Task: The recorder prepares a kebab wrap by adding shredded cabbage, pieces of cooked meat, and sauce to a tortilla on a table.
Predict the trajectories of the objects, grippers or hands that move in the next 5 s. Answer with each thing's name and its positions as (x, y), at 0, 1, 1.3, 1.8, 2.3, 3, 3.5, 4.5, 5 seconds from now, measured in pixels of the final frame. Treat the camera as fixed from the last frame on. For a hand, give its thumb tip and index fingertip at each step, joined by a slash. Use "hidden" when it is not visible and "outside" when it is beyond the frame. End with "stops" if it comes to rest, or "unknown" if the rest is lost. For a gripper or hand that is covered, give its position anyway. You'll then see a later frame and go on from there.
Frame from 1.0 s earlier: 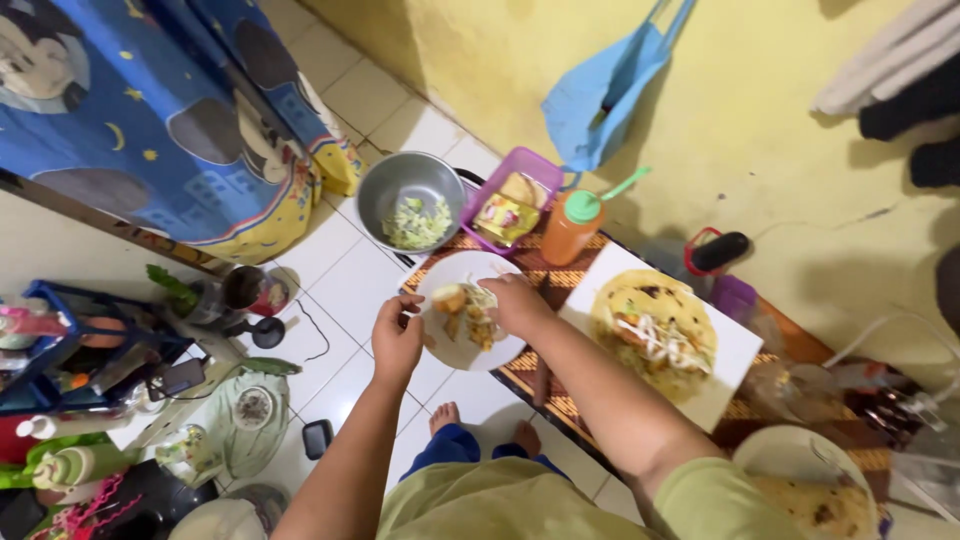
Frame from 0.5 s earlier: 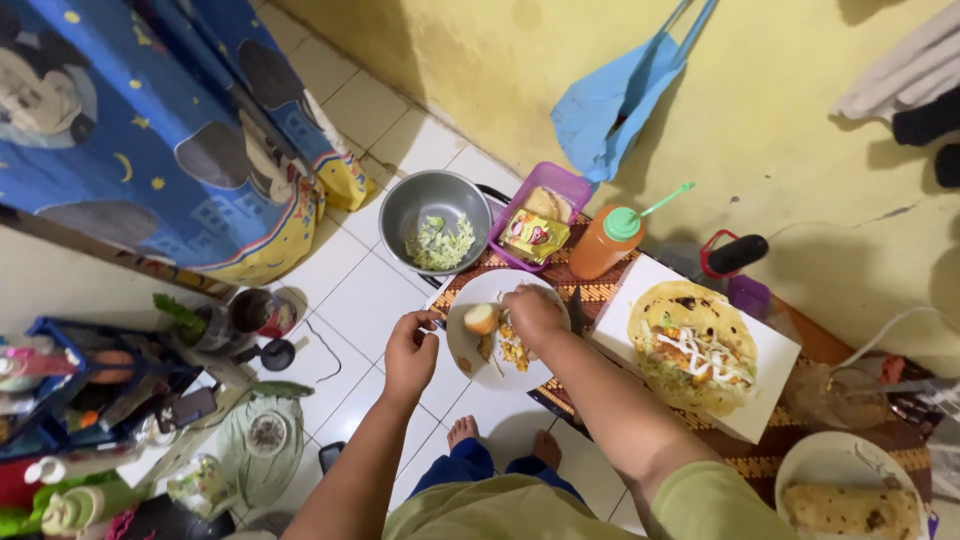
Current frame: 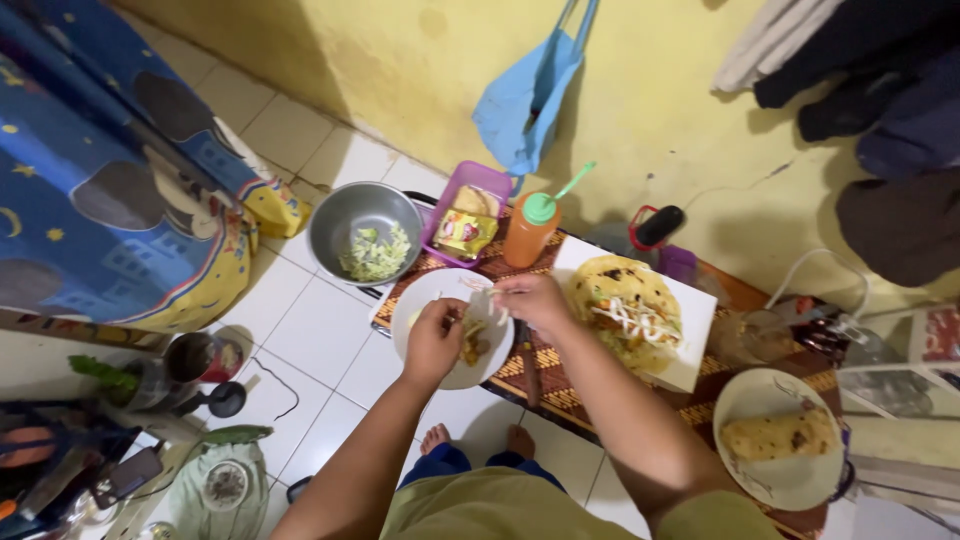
tortilla with filling and white sauce: (627, 312) (627, 312) (627, 312) (627, 312) (623, 316) (631, 311) (645, 308) (642, 297) (635, 302)
pinch of pale vegetable shreds: (487, 294) (615, 309) (617, 311) hidden hidden hidden hidden hidden hidden
left hand: (456, 323)/(462, 305) (600, 328)/(612, 304) (602, 324)/(610, 296) (576, 339)/(570, 326) (580, 357)/(570, 348) (588, 344)/(579, 337) (613, 352)/(601, 328) (631, 334)/(629, 325) (630, 332)/(625, 326)
right hand: (497, 297)/(495, 288) (627, 312)/(625, 305) (634, 315)/(630, 306) (652, 313)/(644, 305) (652, 373)/(646, 360) (679, 359)/(672, 344) (663, 378)/(671, 364) (666, 331)/(668, 294) (642, 276)/(643, 250)

